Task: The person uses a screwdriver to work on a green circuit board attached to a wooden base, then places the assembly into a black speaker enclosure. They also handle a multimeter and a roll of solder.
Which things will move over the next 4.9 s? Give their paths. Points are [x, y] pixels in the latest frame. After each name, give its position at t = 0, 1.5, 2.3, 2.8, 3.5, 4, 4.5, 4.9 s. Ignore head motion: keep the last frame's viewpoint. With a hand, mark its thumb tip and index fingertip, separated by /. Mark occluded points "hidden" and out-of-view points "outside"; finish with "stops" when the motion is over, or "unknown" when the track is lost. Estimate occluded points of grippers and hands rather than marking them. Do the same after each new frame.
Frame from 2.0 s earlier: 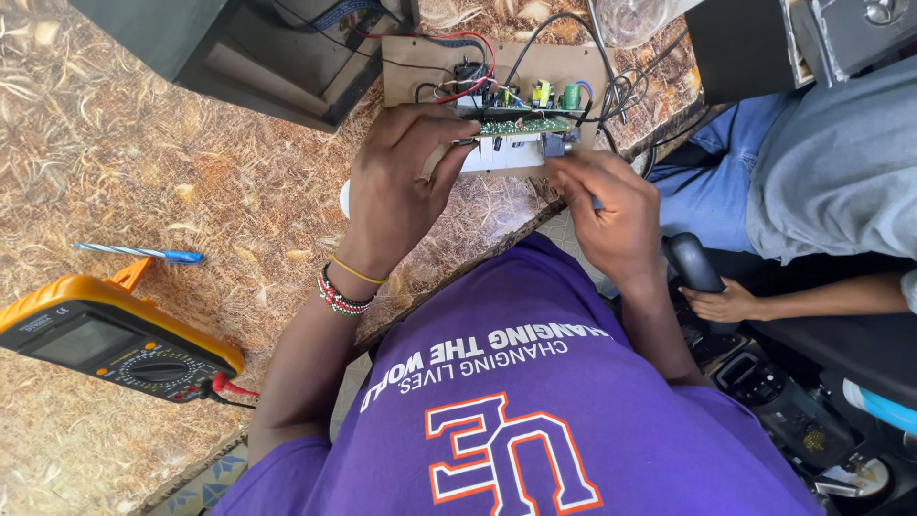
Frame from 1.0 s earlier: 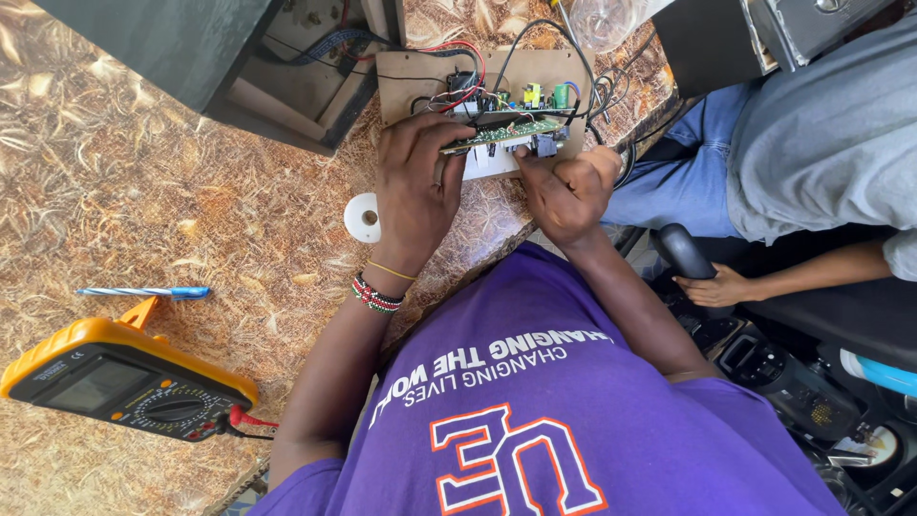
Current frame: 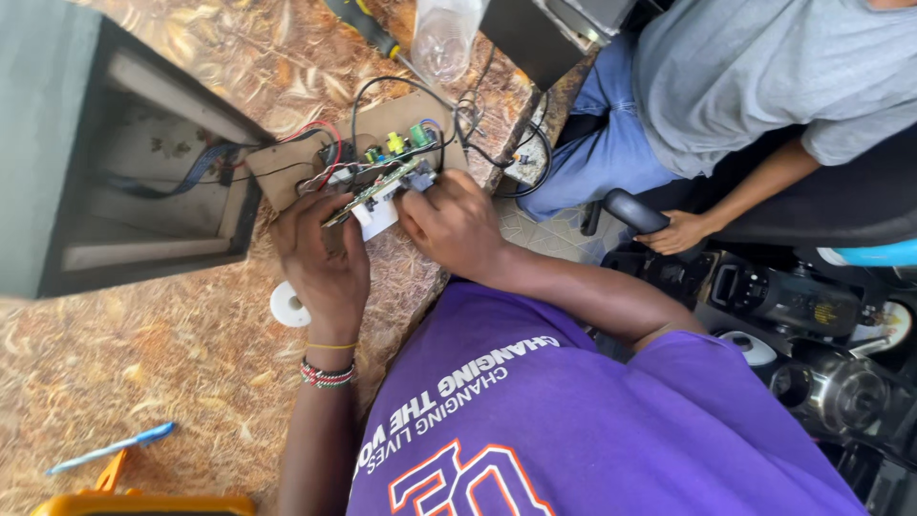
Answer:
grey and yellow screwdriver: [384, 43] [591, 231] [465, 276] [439, 250] [427, 235] [458, 269] [450, 269] [438, 253]
left hand: [353, 209]/[349, 197] [332, 221]/[331, 208] [343, 210]/[336, 196] [346, 214]/[335, 196] [349, 214]/[335, 198] [332, 216]/[346, 193] [327, 213]/[343, 191] [330, 214]/[339, 191]
right hand: [397, 206]/[412, 209] [683, 299]/[656, 227] [481, 337]/[458, 349] [422, 360]/[429, 254] [406, 343]/[492, 239] [451, 373]/[448, 287] [463, 321]/[430, 329] [444, 313]/[420, 296]

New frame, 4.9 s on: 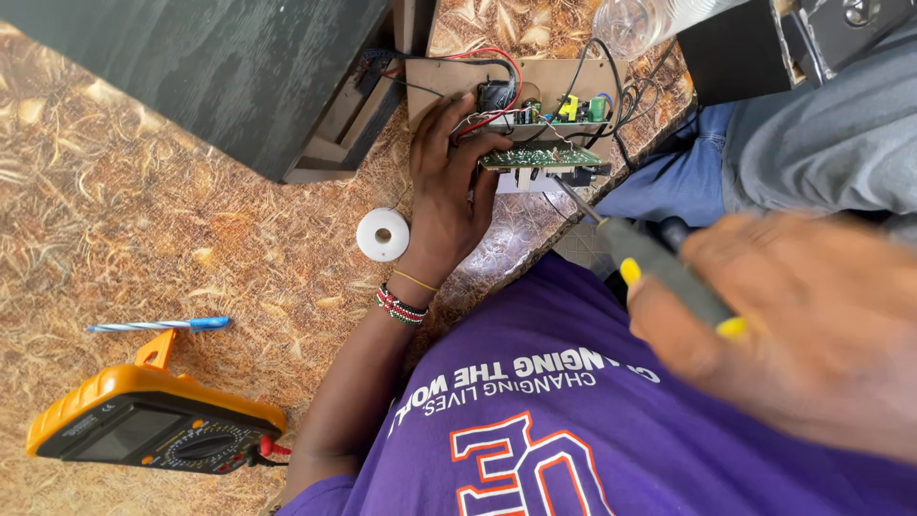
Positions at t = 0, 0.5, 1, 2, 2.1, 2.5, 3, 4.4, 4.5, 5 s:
grey and yellow screwdriver: [630, 249] [629, 257] [627, 244] [724, 296] [776, 302] [730, 294] [767, 333] [629, 234] [629, 249] [627, 236]
left hand: [490, 161]/[504, 140] [524, 187]/[496, 139] [528, 191]/[498, 142] [532, 188]/[499, 130] [533, 192]/[501, 130] [524, 194]/[489, 139] stops
right hand: [662, 323]/[637, 296] [643, 328]/[665, 265] [696, 281]/[624, 268] [668, 363]/[606, 377] [743, 409]/[662, 427] [724, 329]/[689, 240] [781, 437]/[696, 428] [702, 292]/[665, 218] [635, 290]/[718, 241] [707, 289]/[669, 216]

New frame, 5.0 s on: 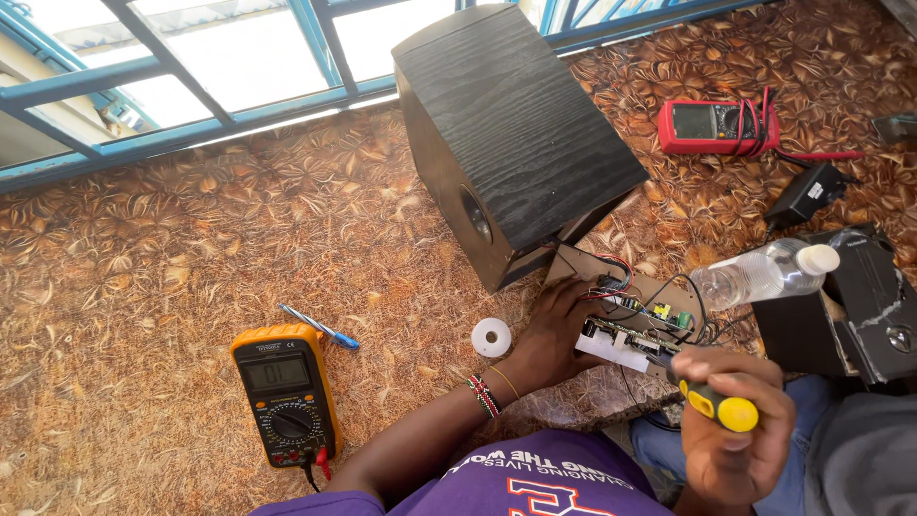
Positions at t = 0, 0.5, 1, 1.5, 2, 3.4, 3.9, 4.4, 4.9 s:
green circuit board with metal heatsink: [625, 341] [628, 345] [635, 343] [635, 343] [636, 344] [634, 308] [639, 291] [647, 289] [645, 347]
grey and yellow screwdriver: [689, 384] [725, 405] [751, 412] [757, 416] [727, 418] [732, 403] [718, 407] [728, 414] [699, 393]
left hand: [610, 362]/[604, 310] [608, 364]/[610, 312] [624, 360]/[613, 316] [622, 361]/[611, 315] [623, 361]/[614, 316] [634, 364]/[609, 292] [635, 314]/[612, 299] [654, 317]/[613, 305] [641, 375]/[626, 319]
right hand: [740, 434]/[720, 383] [762, 458]/[736, 381] [815, 491]/[739, 413] [767, 465]/[802, 405] [692, 431]/[765, 427] [703, 390]/[710, 362] [734, 390]/[661, 335] [748, 398]/[677, 338] [674, 377]/[667, 353]

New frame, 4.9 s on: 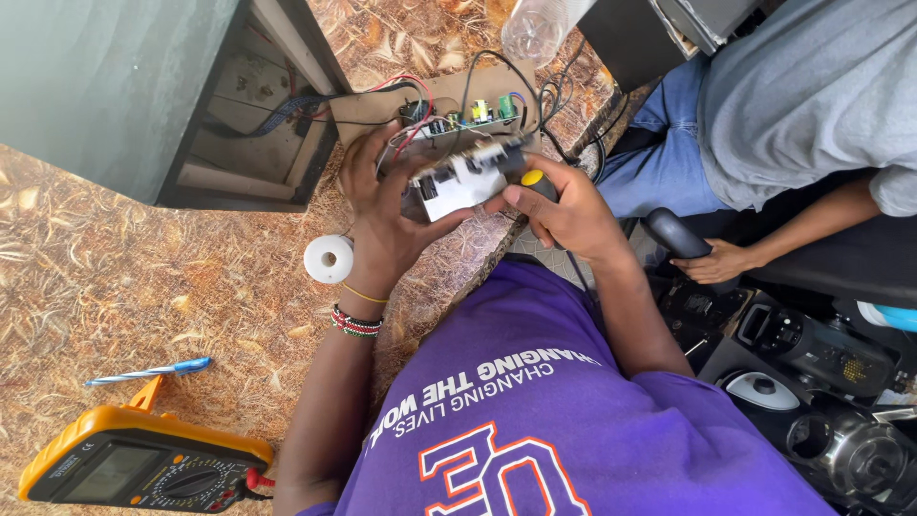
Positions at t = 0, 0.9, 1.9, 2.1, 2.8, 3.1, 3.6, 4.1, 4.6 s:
green circuit board with metal heatsink: [466, 176] [471, 170] [465, 153] stops
grey and yellow screwdriver: [540, 191] [544, 174] [533, 171] [530, 173] [532, 175] [531, 175] [529, 178] [641, 247] [578, 229]
left hand: [478, 208]/[428, 160] [454, 179]/[432, 146] [463, 180]/[402, 147] [460, 181]/[408, 145] [452, 186]/[416, 144] [455, 181]/[413, 141] [440, 166]/[401, 118] [437, 170]/[400, 120] [445, 168]/[403, 129]
right hand: [508, 191]/[493, 166] [507, 171]/[512, 138] [512, 165]/[511, 161] [506, 163]/[504, 154] [504, 160]/[506, 161] [507, 159]/[511, 163] [512, 166]/[518, 171] [798, 326]/[705, 279] [660, 291]/[590, 253]

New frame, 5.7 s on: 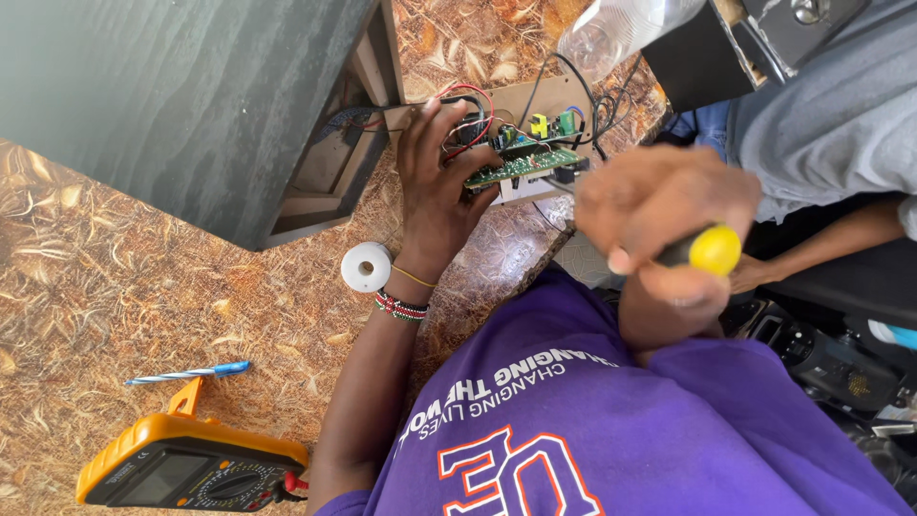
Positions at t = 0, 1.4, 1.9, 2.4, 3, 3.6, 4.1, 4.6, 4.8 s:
grey and yellow screwdriver: [676, 241] [666, 306] [656, 288] [606, 326] [640, 302] [624, 236] [684, 318] [632, 232] [628, 264]
right hand: [665, 277]/[620, 264] [640, 248]/[629, 279] [704, 322]/[608, 240] [604, 375]/[556, 339] [631, 322]/[613, 294] [736, 210]/[724, 177] [660, 372]/[599, 363] [757, 271]/[690, 274] [728, 345]/[662, 302]

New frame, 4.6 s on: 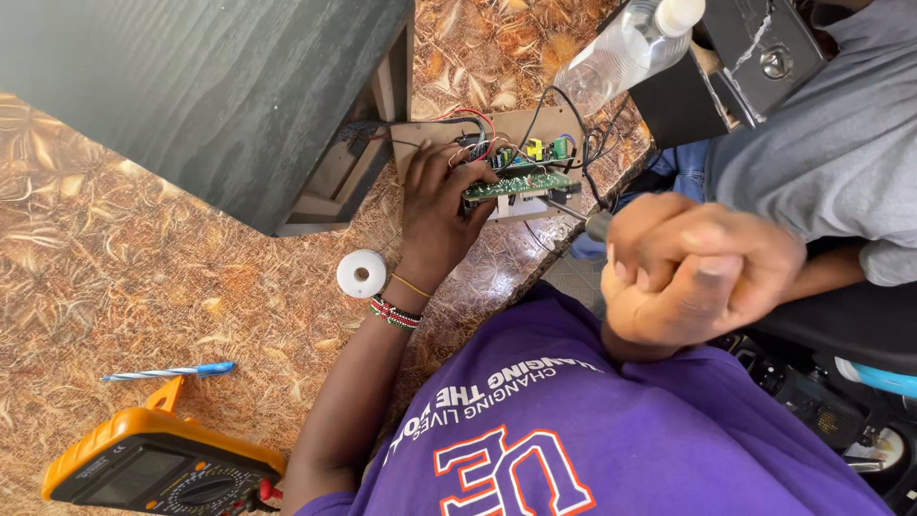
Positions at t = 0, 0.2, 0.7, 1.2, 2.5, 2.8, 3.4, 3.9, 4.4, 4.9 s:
grey and yellow screwdriver: [609, 229] [605, 258] [636, 333] [643, 309] [615, 288] [593, 297] [614, 290] [628, 275] [702, 325] [585, 240]
right hand: [711, 260]/[658, 271] [688, 325]/[634, 296] [610, 396]/[564, 401] [613, 311]/[600, 274] [705, 350]/[577, 268] [615, 360]/[585, 283] [668, 340]/[579, 286] [649, 358]/[627, 267] [805, 462]/[747, 356] [543, 234]/[567, 189]

